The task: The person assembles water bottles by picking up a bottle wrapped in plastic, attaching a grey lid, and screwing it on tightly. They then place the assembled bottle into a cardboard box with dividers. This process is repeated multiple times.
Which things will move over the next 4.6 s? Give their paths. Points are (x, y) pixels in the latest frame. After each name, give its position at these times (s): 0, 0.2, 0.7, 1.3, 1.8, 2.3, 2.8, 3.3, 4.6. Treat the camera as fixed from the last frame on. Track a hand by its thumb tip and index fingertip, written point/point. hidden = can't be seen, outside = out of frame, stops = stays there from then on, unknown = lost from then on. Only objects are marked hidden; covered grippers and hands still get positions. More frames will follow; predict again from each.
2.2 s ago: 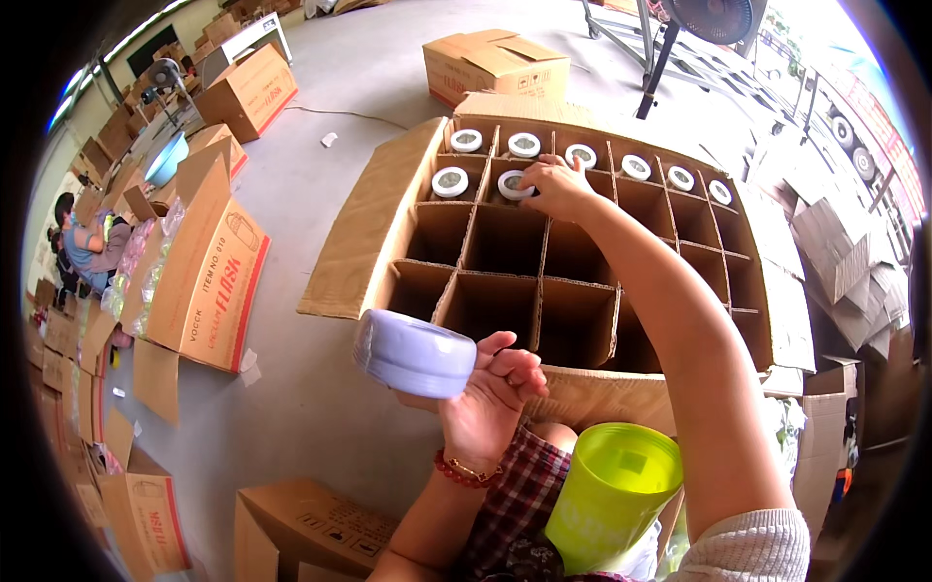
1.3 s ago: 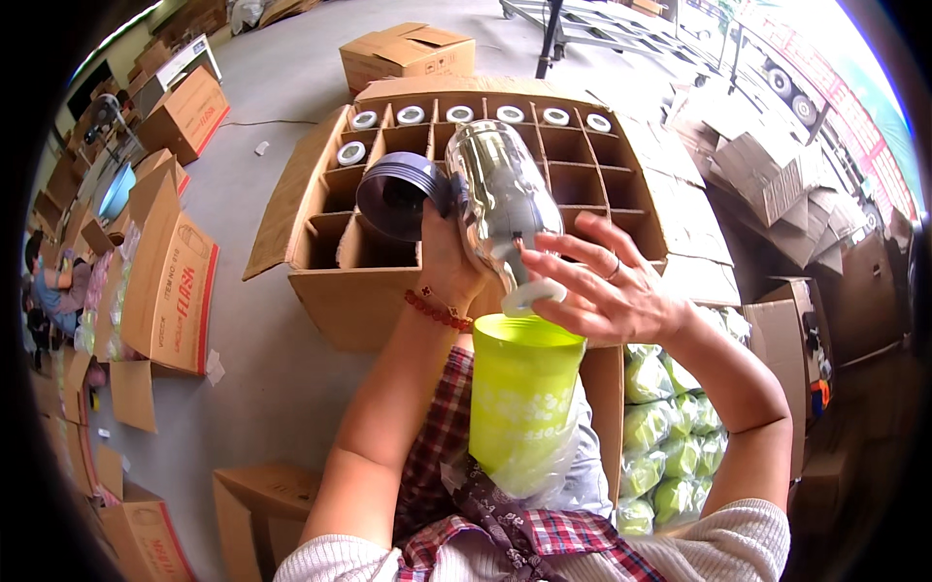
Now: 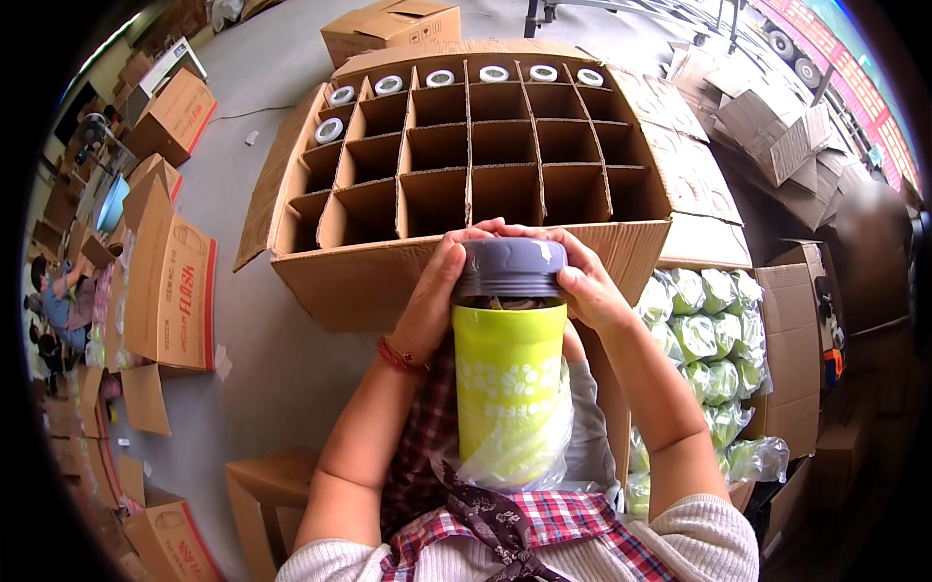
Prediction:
green bottle in plastic wrap: (510, 386) (515, 393) (511, 405) (493, 407) (491, 395) (495, 393) (494, 396) (498, 393) (518, 411)
grey screw lid: (510, 268) (517, 282) (506, 303) (491, 305) (499, 299) (505, 300) (508, 303) (519, 299) (529, 306)
left hand: (452, 243)/(493, 235) (464, 260)/(498, 251) (446, 280)/(485, 279) (448, 279)/(470, 289) (470, 274)/(492, 282) (467, 285)/(481, 280) (474, 290)/(489, 287) (507, 297)/(514, 281) (469, 302)/(494, 303)
right hand: (560, 270)/(525, 243) (569, 290)/(534, 254) (533, 324)/(524, 285) (505, 293)/(515, 290) (521, 250)/(505, 269) (519, 266)/(504, 269) (530, 258)/(503, 273) (523, 242)/(492, 255) (551, 280)/(512, 275)

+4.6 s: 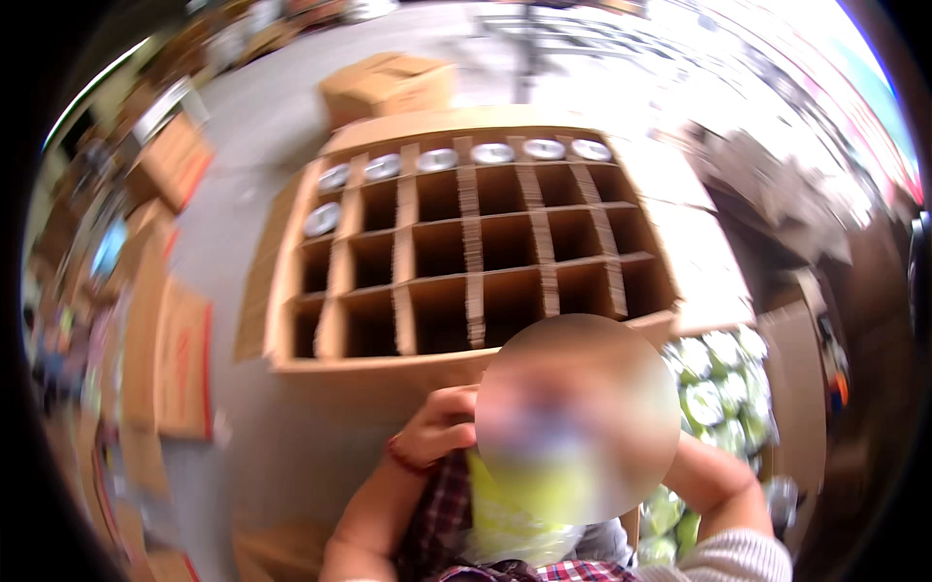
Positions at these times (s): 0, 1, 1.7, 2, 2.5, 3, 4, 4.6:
green bottle in plastic wrap: (527, 506) (648, 501) (628, 485) (654, 485) (646, 493) (680, 540) outside (562, 580)
grey screw lid: (536, 431) (516, 428) (510, 429) (527, 442) (526, 424) (560, 454) (646, 506) (528, 464)
left hand: (478, 444)/(502, 439) (554, 462)/(529, 427) (463, 455)/(468, 428) (537, 477)/(529, 440) (556, 455)/(542, 419) (538, 483)/(533, 449) (658, 531)/(639, 512) (524, 503)/(517, 497)
right hand: (556, 396)/(515, 387) (479, 373)/(467, 384) (519, 369)/(486, 385) (494, 385)/(462, 394) (498, 360)/(465, 375) (572, 423)/(536, 415) (631, 482)/(619, 456) (547, 425)/(536, 405)

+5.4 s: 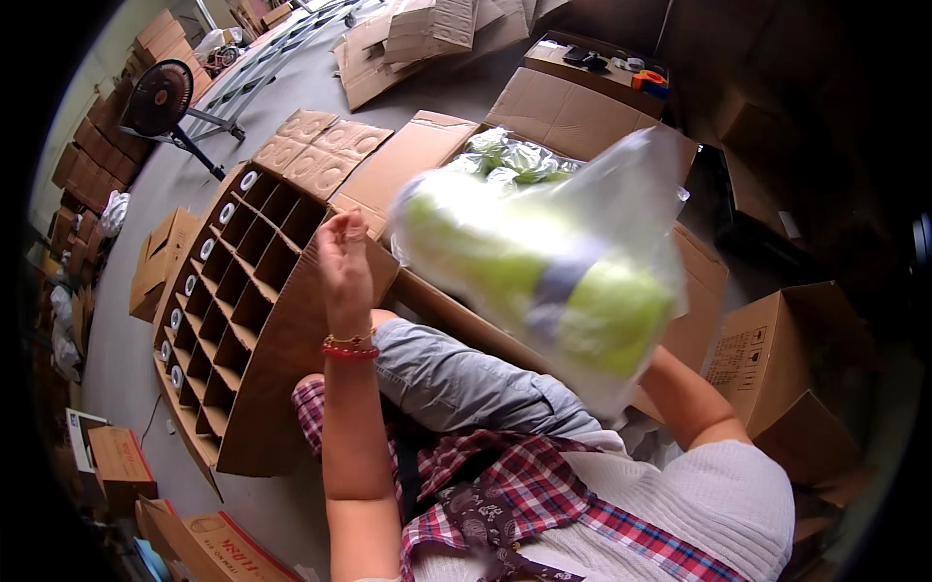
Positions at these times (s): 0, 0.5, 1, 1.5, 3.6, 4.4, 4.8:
green bottle in plastic wrap: (536, 269) (630, 192) (613, 200) (613, 200) (613, 200) hidden hidden
green bottle in plastic wrap: hidden hidden (586, 242) (607, 250) (353, 427) (373, 403) (362, 396)
grey screw lid: hidden hidden hidden hidden (274, 389) (265, 363) (263, 350)
left hand: (348, 224)/(350, 219) (363, 302)/(366, 293) (334, 359)/(339, 353) (339, 370)/(345, 364) (262, 404)/(266, 389) (294, 341)/(275, 313) (267, 366)/(244, 340)
right hand: (568, 316)/(560, 287) (618, 219)/(622, 222) (588, 230)/(604, 239) (588, 230)/(596, 226) (342, 336)/(328, 328) (255, 313)/(254, 350) (251, 292)/(247, 329)

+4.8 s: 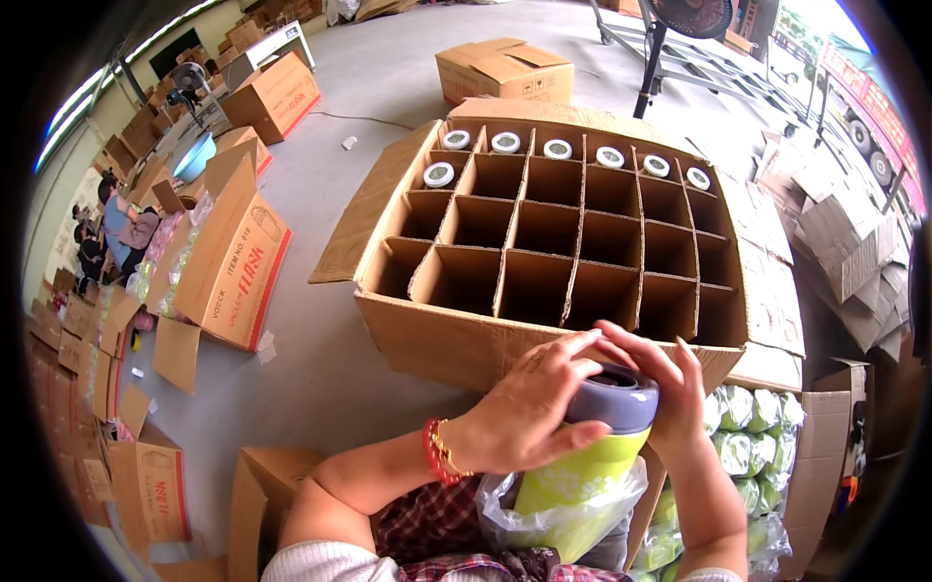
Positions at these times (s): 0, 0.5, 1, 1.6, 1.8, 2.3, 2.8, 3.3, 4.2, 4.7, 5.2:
green bottle in plastic wrap: (572, 492) (568, 485) (569, 488) (569, 470) (569, 470) (569, 470) (569, 470) (569, 470) (569, 470) (554, 483) (551, 495)
grey screw lid: (612, 399) (608, 395) (623, 391) (550, 324) (435, 332) (392, 331) (374, 287) (493, 227) (546, 292) (606, 392) (599, 413)
silver glass flask liner: (438, 175) (438, 175) (438, 175) (438, 175) (438, 175) (443, 178) (426, 138) (606, 261) (582, 418) hidden hidden
left hand: (610, 440)/(613, 362) (546, 351)/(578, 320) (637, 479)/(679, 379) (534, 323)/(526, 269) (413, 315)/(456, 293) (412, 330)/(468, 316) (409, 278)/(444, 245) (546, 225)/(589, 216) (514, 315)/(516, 277) (572, 363)/(600, 352) (568, 397)/(588, 387)
right hand: (674, 344)/(607, 331) (711, 366)/(655, 341) (640, 314)/(583, 321) (577, 273)/(550, 279) (492, 213)/(490, 202) (454, 195)/(453, 183) (467, 153)/(468, 131) (651, 371)/(642, 352) (604, 423)/(597, 395) (649, 392)/(614, 364) (640, 422)/(611, 396)

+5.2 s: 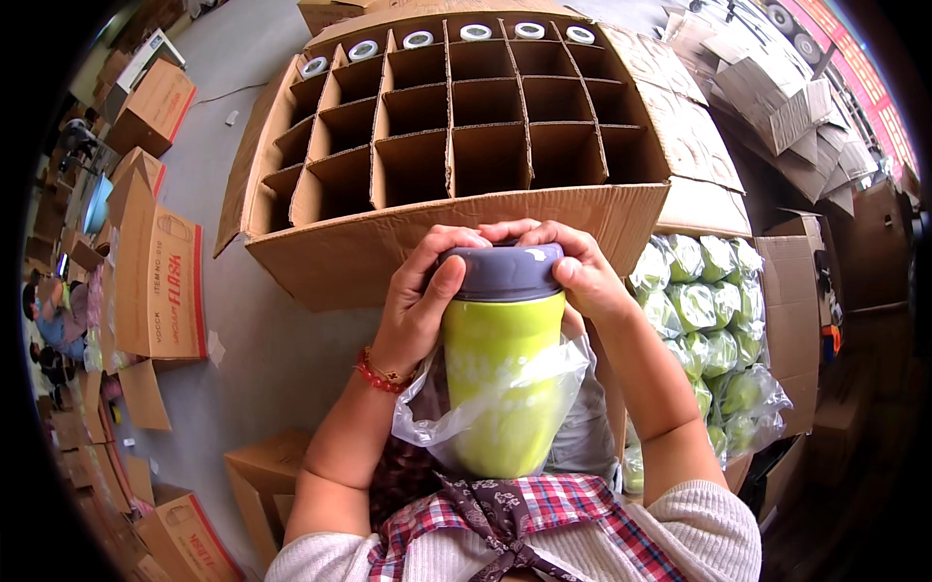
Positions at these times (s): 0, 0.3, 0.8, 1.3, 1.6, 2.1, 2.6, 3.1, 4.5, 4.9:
green bottle in plastic wrap: (502, 386) (491, 385) (516, 367) (519, 361) (529, 363) (526, 358) (522, 369) (527, 380) (500, 384) (481, 385)
grey screw lid: (502, 272) (474, 271) (494, 269) (504, 261) (544, 260) (529, 258) (536, 264) (551, 269) (518, 257) (483, 259)
left hand: (457, 262)/(482, 248) (426, 246)/(471, 226) (463, 246)/(483, 239) (452, 248)/(479, 244) (526, 248)/(535, 243) (503, 251)/(514, 239) (524, 252)/(536, 248) (543, 271)/(543, 246) (486, 259)/(494, 247) (397, 246)/(438, 254)
right hand: (553, 269)/(513, 251) (487, 274)/(505, 256) (521, 221)/(512, 223) (560, 208)/(528, 227) (555, 201)/(525, 210) (554, 194)/(513, 222) (558, 198)/(520, 221) (554, 202)/(511, 223) (523, 191)/(482, 216) (543, 226)/(515, 237)

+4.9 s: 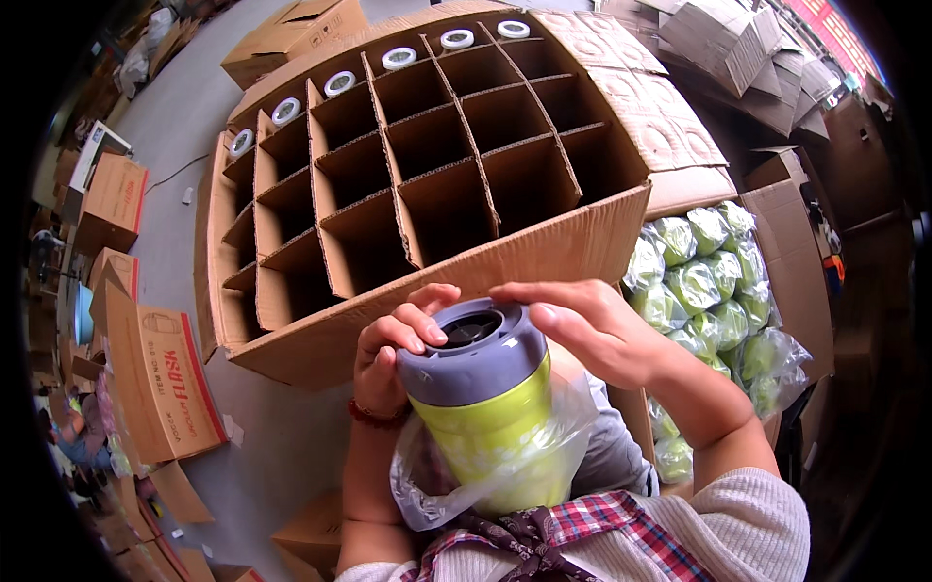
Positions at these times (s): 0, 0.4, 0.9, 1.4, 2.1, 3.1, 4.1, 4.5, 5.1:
green bottle in plastic wrap: (498, 441) (525, 444) (520, 440) (537, 461) (595, 531) (484, 439) (766, 394) (737, 407) (740, 355)
grey screw lid: (470, 349) (511, 353) (503, 344) (511, 376) (619, 454) (348, 378) hidden hidden hidden
left hand: (376, 363)/(421, 353) (531, 393)/(503, 355) (527, 378)/(502, 338) (462, 442)/(480, 384) (601, 481)/(579, 454) (296, 348)/(300, 334) (671, 305)/(669, 298) (592, 369)/(607, 372) (524, 397)/(534, 401)
right hand: (528, 301)/(500, 303) (488, 257)/(442, 298) (473, 245)/(428, 285) (522, 348)/(499, 331) (602, 441)/(603, 386) (581, 427)/(554, 412) (744, 430)/(754, 417) (731, 423)/(739, 410) (713, 377)/(712, 379)

